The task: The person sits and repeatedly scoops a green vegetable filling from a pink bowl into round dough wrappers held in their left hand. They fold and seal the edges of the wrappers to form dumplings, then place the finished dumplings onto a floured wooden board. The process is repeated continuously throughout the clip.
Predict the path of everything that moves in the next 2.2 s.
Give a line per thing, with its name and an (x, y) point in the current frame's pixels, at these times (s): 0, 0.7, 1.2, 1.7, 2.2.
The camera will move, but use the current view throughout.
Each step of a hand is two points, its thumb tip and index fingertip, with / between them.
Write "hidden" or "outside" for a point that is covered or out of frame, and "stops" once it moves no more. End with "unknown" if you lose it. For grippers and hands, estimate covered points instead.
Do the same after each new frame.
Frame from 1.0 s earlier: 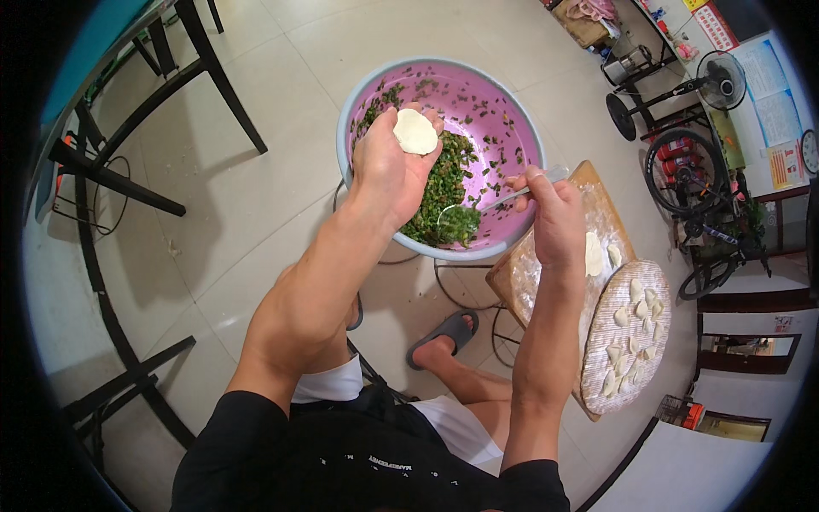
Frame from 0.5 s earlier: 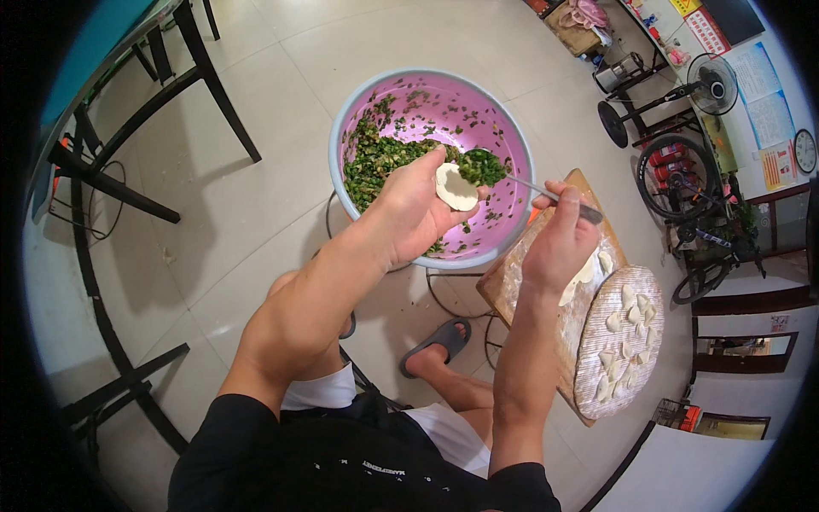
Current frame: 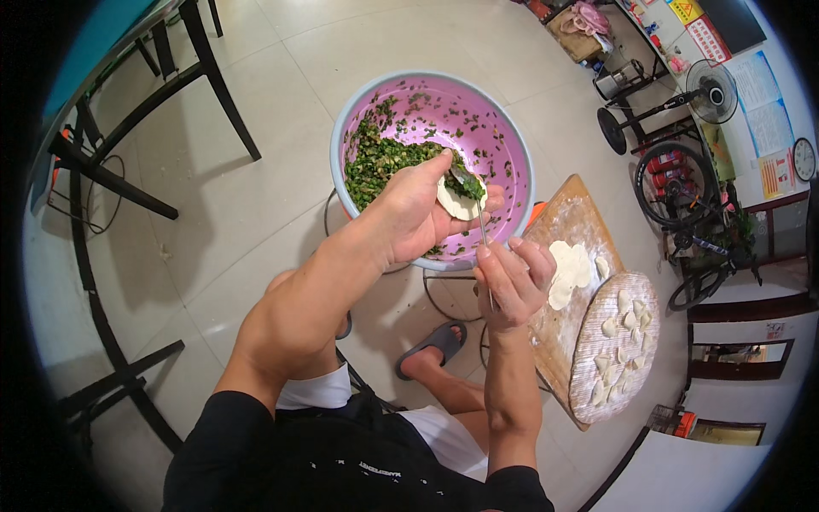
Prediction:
round dough wrapper: (461, 196) (467, 219) (459, 216) (455, 183) (458, 184)
metal spoon: (481, 224) (479, 246) (487, 249) (533, 215) (521, 207)
left hand: (443, 153)/(480, 173) (462, 164)/(493, 184) (461, 158)/(493, 192) (436, 141)/(475, 156) (441, 143)/(476, 151)
right hand: (473, 264)/(480, 252) (479, 276)/(475, 274) (494, 281)/(489, 282) (535, 270)/(541, 259) (545, 216)/(543, 211)

